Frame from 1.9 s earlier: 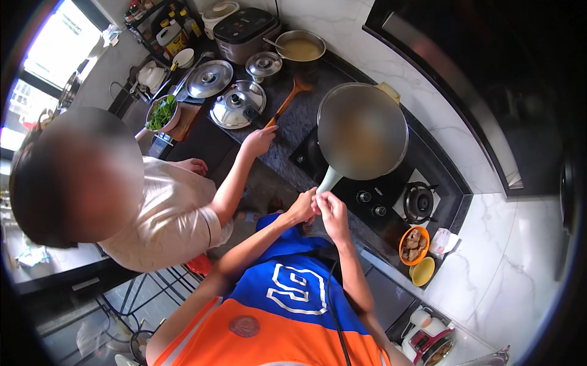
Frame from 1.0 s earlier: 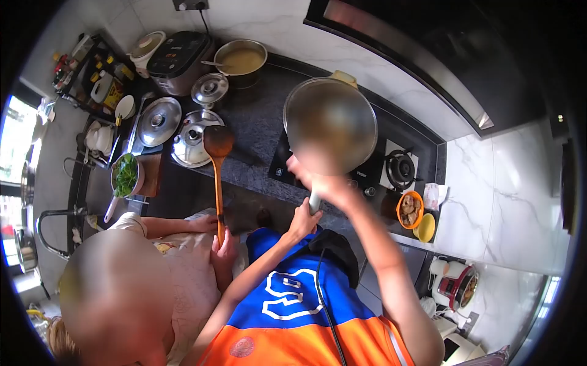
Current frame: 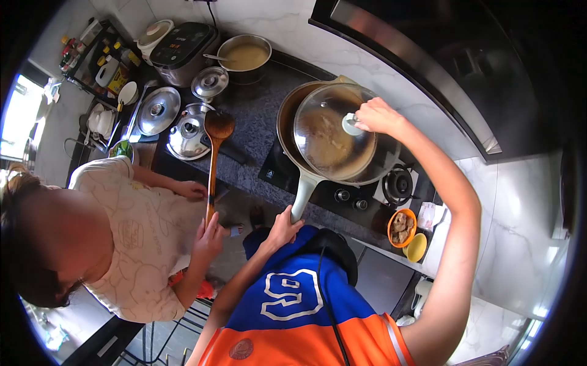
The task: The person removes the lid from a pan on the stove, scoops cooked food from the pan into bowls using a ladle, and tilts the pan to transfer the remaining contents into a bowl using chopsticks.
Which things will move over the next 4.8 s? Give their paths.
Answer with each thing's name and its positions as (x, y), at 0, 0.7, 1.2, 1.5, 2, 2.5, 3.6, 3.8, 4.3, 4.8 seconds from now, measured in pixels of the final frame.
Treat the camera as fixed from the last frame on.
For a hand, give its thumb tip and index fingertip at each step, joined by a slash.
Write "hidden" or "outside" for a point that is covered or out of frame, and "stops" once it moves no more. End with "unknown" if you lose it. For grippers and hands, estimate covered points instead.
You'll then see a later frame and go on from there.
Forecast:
glass pan lid with pale knob: (347, 133) (431, 196) (428, 176) (423, 175) (428, 179) (430, 177) (432, 177) (432, 177) (432, 178) (427, 175)
left hand: (303, 221)/(297, 215) (304, 222)/(298, 218) (303, 221)/(296, 216) (302, 222)/(295, 215) (302, 224)/(296, 217) (315, 192)/(311, 172) (302, 191)/(322, 196) (303, 206)/(317, 203) (301, 223)/(296, 214) (301, 222)/(296, 216)
right hand: (357, 125)/(367, 120) (452, 190)/(460, 190) (454, 172)/(465, 181) (450, 168)/(460, 174) (452, 171)/(462, 173) (455, 169)/(467, 172) (458, 167)/(470, 168) (458, 167)/(471, 169) (459, 168)/(470, 170) (455, 164)/(467, 166)

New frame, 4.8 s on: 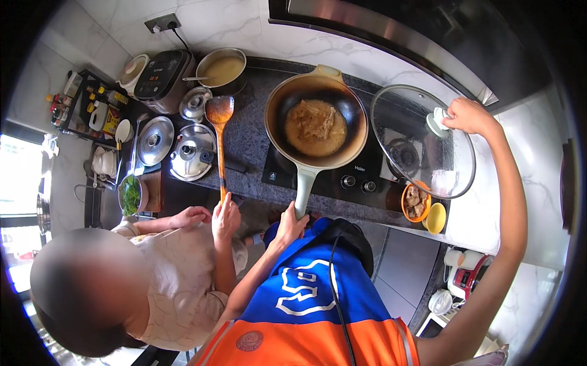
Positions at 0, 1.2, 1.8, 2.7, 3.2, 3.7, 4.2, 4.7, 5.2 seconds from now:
glass pan lid with pale knob: (423, 141) (347, 112) (318, 120) stops
cream wok pan with long pale handle: (316, 122) (317, 121) (317, 122) (317, 123) (318, 123) (320, 123) (327, 117) (319, 125) (319, 123)
left hand: (308, 216)/(303, 210) (310, 215)/(303, 210) (306, 215)/(301, 208) (312, 217)/(309, 205) (319, 215)/(317, 206) (322, 216)/(321, 212) (322, 217)/(323, 211) (311, 232)/(303, 219) (287, 262)/(284, 252)
right hand: (447, 122)/(460, 121) (356, 94)/(367, 88) (326, 112)/(335, 107) (342, 148)/(349, 153) (315, 208)/(316, 216) (310, 206)/(306, 212) (311, 208)/(306, 201) (306, 200)/(302, 201) (312, 200)/(305, 198)

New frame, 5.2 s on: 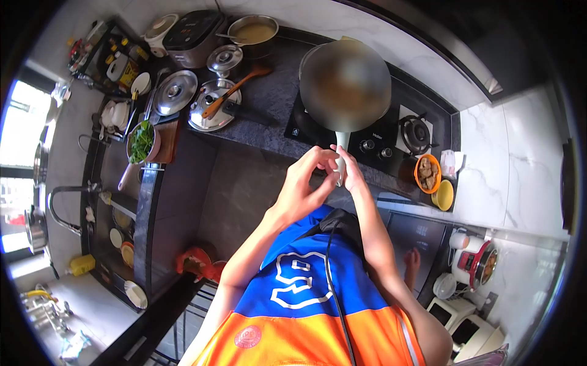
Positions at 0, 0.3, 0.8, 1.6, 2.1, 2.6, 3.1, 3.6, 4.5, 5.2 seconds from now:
left hand: (337, 174)/(336, 159) (383, 325)/(396, 342) (433, 327)/(447, 346) (402, 249)/(453, 225) (512, 186)/(538, 157) (544, 171)/(557, 145) unknown
right hand: (340, 147)/(332, 147) (349, 160)/(336, 160) (344, 199)/(341, 203) (359, 163)/(349, 166) (388, 172)/(390, 177) (409, 145)/(405, 146) (430, 123)/(426, 119) (356, 162)/(362, 166) (360, 172)/(366, 179) (381, 178)/(383, 181)

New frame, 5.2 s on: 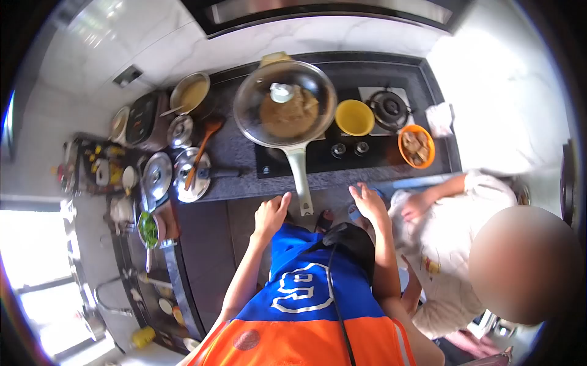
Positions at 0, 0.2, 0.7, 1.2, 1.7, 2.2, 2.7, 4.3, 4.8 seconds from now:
glass pan lid with pale knob: (285, 102) (285, 102) (285, 102) (285, 102) (282, 105) (279, 105) (280, 103) (89, 236) (78, 267)
cream wok pan with long pale handle: (285, 105) (285, 105) (285, 105) (285, 105) (285, 105) (283, 107) (283, 105) (272, 115) (272, 115)
left hand: (288, 197)/(282, 210) (289, 197)/(283, 211) (298, 211)/(290, 223) (302, 206)/(293, 218) (304, 188)/(306, 187) (306, 180)/(308, 184) (306, 182)/(307, 185) (218, 261)/(223, 252) (183, 281)/(187, 276)
right hand: (351, 188)/(361, 185) (342, 188)/(349, 182) (338, 199)/(343, 192) (343, 199)/(347, 198) (277, 89)/(283, 80) (280, 94)/(285, 89) (282, 93)/(279, 89) (117, 226)/(111, 229) (79, 263)/(79, 267)

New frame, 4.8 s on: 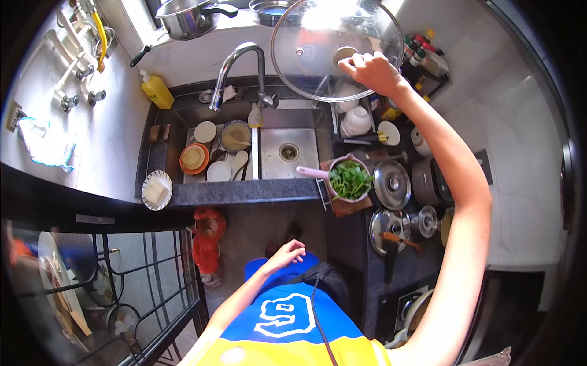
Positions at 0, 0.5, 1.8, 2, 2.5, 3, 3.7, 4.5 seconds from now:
glass pan lid with pale knob: (338, 46) (320, 31) (298, 59) (297, 61) (295, 70) stops
left hand: (304, 249)/(305, 247) (311, 204)/(313, 206) (301, 194)/(305, 197) (301, 194)/(304, 197) (300, 191)/(304, 194) (301, 177)/(298, 188) (295, 53)/(294, 39) unknown
right hand: (359, 65)/(353, 62) (332, 42)/(327, 40) (300, 72)/(301, 72) (298, 74)/(299, 74) (294, 84)/(295, 83) (295, 82)/(298, 84) (363, 105)/(359, 99) unknown

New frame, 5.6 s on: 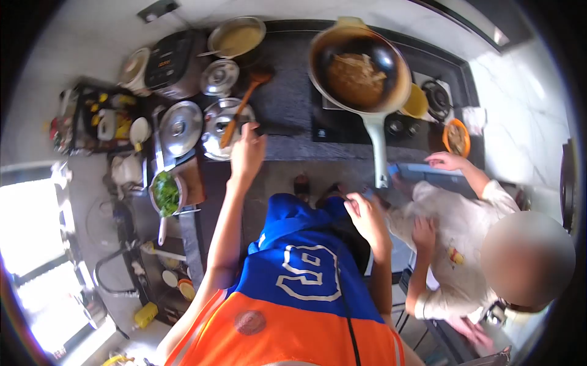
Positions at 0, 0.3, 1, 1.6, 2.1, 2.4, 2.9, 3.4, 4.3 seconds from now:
left hand: (263, 138)/(256, 128) (296, 161)/(292, 163) (381, 158)/(387, 161) (379, 161)/(387, 166) (361, 166)/(371, 171) (363, 171)/(368, 174) (370, 170)/(370, 175) (373, 170)/(368, 166) (373, 182)/(372, 177)
right hand: (349, 204)/(353, 199) (375, 203)/(372, 205) (421, 173)/(424, 167) (396, 182)/(401, 164) (376, 179)/(377, 160) (367, 169)/(369, 163) (363, 180)/(362, 173) (377, 183)/(372, 176) (350, 160)/(357, 161)

